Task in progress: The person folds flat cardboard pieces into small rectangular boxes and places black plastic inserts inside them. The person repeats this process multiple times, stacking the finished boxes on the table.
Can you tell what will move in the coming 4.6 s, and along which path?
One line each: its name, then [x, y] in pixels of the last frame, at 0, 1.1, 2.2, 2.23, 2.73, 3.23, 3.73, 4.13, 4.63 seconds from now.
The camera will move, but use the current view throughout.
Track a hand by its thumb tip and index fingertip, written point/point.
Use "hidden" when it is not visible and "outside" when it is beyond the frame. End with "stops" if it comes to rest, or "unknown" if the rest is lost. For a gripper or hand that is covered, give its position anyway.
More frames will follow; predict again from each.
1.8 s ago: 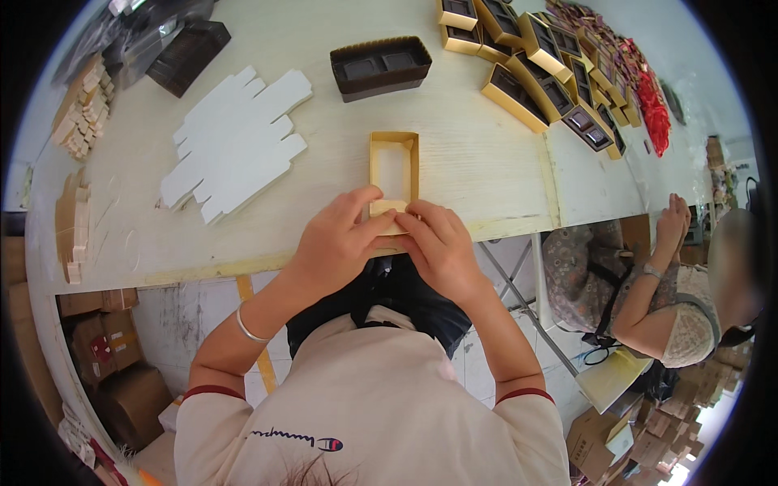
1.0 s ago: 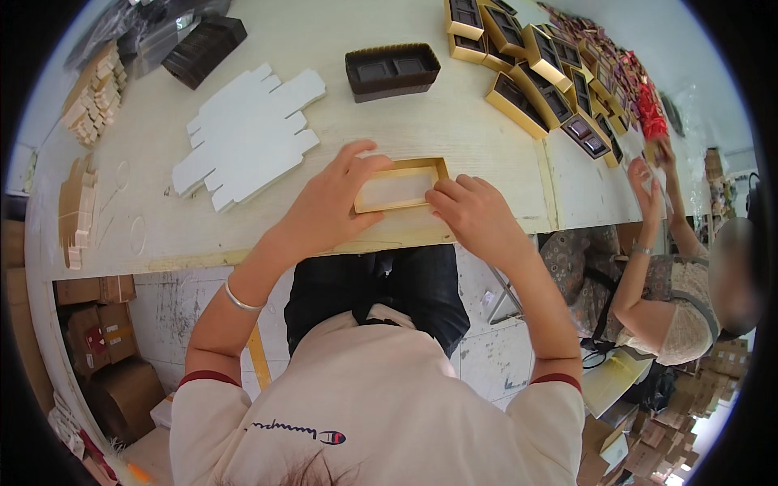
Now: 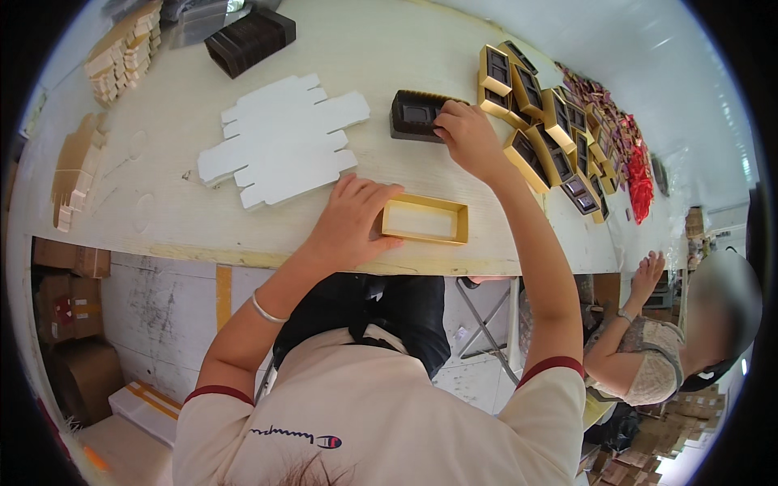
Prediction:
gold cardboard box: [425, 220] [419, 238] [397, 222] [395, 221] [390, 225] [377, 230] [381, 227] [387, 226] [434, 191]
black plastic insert: [429, 114] [429, 229] [407, 219] [406, 218] [400, 221] [385, 226] [383, 223] [391, 221] [442, 184]
left hand: [397, 243]/[399, 190] [399, 249]/[408, 194] [414, 266]/[440, 212] [411, 266]/[437, 211] [404, 240]/[427, 212] [390, 246]/[400, 193] [389, 244]/[384, 197] [369, 249]/[384, 219] [326, 235]/[324, 199]
right hand: [435, 130]/[438, 128] [449, 258]/[451, 211] [440, 254]/[434, 233] [441, 254]/[434, 234] [412, 270]/[422, 242] [411, 259]/[421, 232] [398, 236]/[429, 179] [400, 256]/[414, 216] [456, 220]/[474, 188]

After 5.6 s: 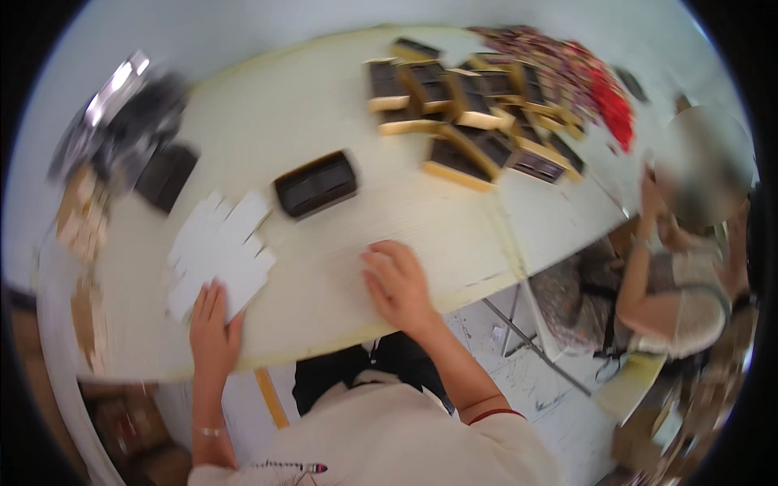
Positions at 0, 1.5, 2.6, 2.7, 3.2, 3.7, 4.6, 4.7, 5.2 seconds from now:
gold and white cardboard box: [220, 255] [367, 284] [373, 298] [360, 321] [362, 299] [358, 305] [358, 300] stops
left hand: [234, 316]/[223, 288] [338, 339]/[340, 323] [369, 338]/[360, 309] [341, 319]/[343, 304] [327, 287]/[343, 284] [353, 323]/[340, 307] [335, 355]/[346, 326] [345, 349]/[352, 323] [360, 334]/[361, 315]
right hand: [367, 273]/[367, 256] [385, 324]/[385, 301] [380, 347]/[370, 330] [401, 337]/[390, 311] [385, 311]/[377, 299] [365, 318]/[374, 313] [367, 351]/[374, 335] [362, 345]/[372, 336] [388, 358]/[369, 333]

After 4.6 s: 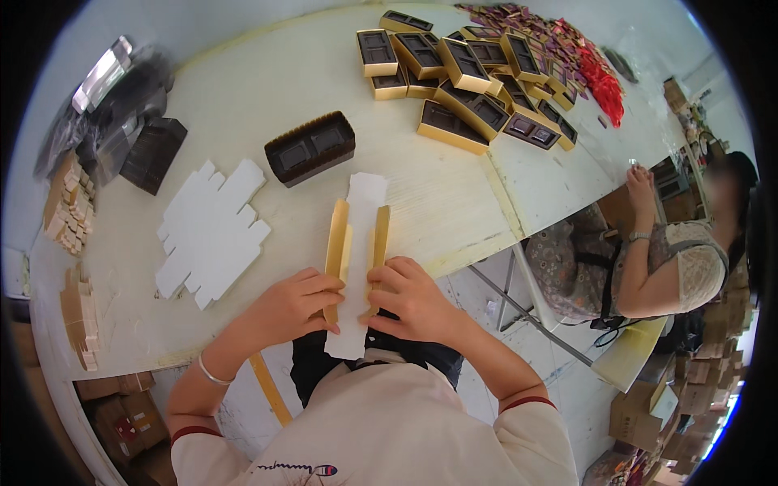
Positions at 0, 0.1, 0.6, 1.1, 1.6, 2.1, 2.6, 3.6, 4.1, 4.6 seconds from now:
gold and white cardboard box: [357, 264] [355, 260] [360, 260] [362, 250] [360, 250] [363, 248] [374, 260] [353, 263] [352, 250] [347, 246]
left hand: [334, 326]/[345, 294] [344, 320]/[351, 290] [359, 302]/[359, 282] [362, 293]/[359, 274] [359, 297]/[359, 291] [362, 315]/[355, 303] [355, 305]/[343, 295] [346, 315]/[339, 301] [361, 294]/[360, 283] [358, 291]/[362, 264]
right hand: [368, 320]/[374, 302] [362, 314]/[372, 303] [390, 326]/[369, 300] [382, 298]/[378, 284] [384, 301]/[370, 289] [380, 306]/[381, 300] [376, 306]/[362, 295] [391, 307]/[379, 284] [391, 300]/[372, 284] [379, 285]/[376, 267]

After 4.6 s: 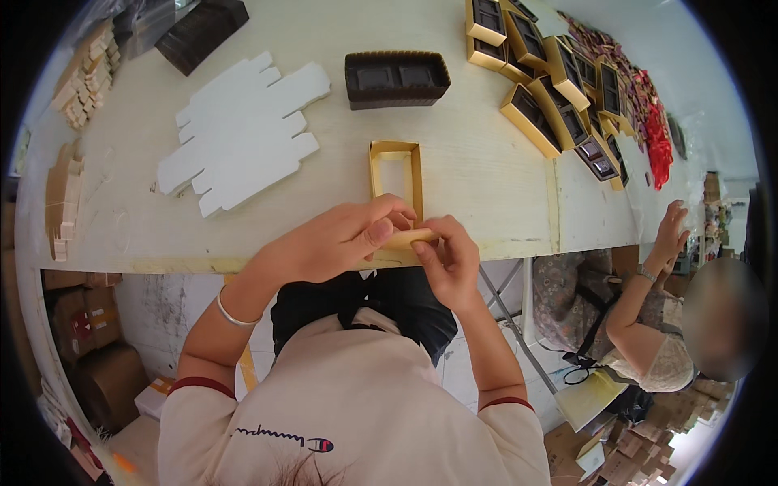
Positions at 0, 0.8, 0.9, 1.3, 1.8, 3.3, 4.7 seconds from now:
gold and white cardboard box: [396, 194] [401, 200] [400, 203] [387, 211] [378, 211] [366, 226] [393, 238]
black plastic insert: [396, 74] [396, 74] [396, 74] [396, 74] [396, 74] [433, 218] [399, 225]
left hand: [394, 247]/[408, 220] [381, 258]/[365, 247] [378, 269]/[358, 247] [369, 253]/[374, 209] [362, 246]/[366, 198] [368, 245]/[363, 169] [363, 243]/[386, 188]
right hand: [412, 247]/[420, 228] [398, 261]/[398, 247] [395, 265]/[393, 247] [421, 184]/[419, 173] [424, 188]/[416, 164] [443, 190]/[445, 192] [430, 269]/[434, 230]

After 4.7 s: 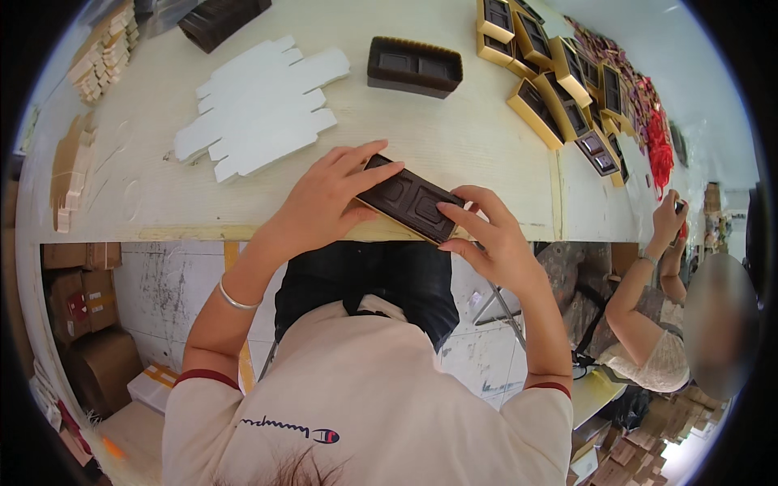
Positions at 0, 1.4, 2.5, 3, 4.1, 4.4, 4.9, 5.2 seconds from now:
gold and white cardboard box: [407, 205] [385, 197] [597, 59] [609, 123] stops
black plastic insert: [411, 199] [391, 192] [602, 60] hidden hidden hidden hidden hidden
gold and white cardboard box: [261, 107] [261, 107] [258, 102] [370, 164] [423, 204] [405, 215] [412, 200] [409, 199]
left hand: [374, 219]/[400, 165] [391, 254]/[399, 171] [237, 168]/[243, 155] [291, 244]/[287, 246] [392, 234]/[397, 188] [372, 187]/[384, 169] [379, 184]/[394, 172] [389, 222]/[386, 200]
right hand: [439, 244]/[444, 206] [379, 247]/[399, 202] [558, 101]/[580, 68] [411, 256]/[419, 250] [407, 224]/[400, 192] [435, 268]/[429, 245] [416, 245]/[418, 231] [408, 220]/[418, 212]

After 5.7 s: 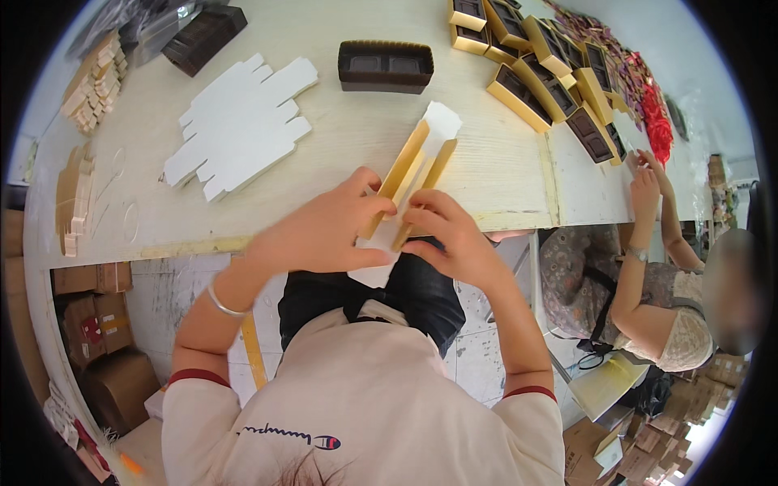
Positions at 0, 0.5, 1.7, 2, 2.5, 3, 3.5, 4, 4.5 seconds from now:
gold and white cardboard box: [407, 192] [401, 189] [398, 172] [400, 175] [397, 172] [387, 184] [384, 174] [387, 165] [382, 170]
left hand: [378, 254]/[389, 218] [391, 239]/[391, 219] [390, 205]/[394, 190] [396, 232]/[387, 217] [371, 217]/[382, 186] [363, 243]/[364, 217] [386, 220]/[380, 214] [384, 202]/[382, 173] [383, 231]/[376, 210]
right hand: [407, 251]/[407, 224] [400, 232]/[406, 221] [403, 226]/[409, 206] [400, 233]/[400, 219] [397, 229]/[399, 212] [413, 232]/[410, 218] [413, 244]/[399, 213] [393, 207]/[403, 187] [411, 223]/[401, 218]

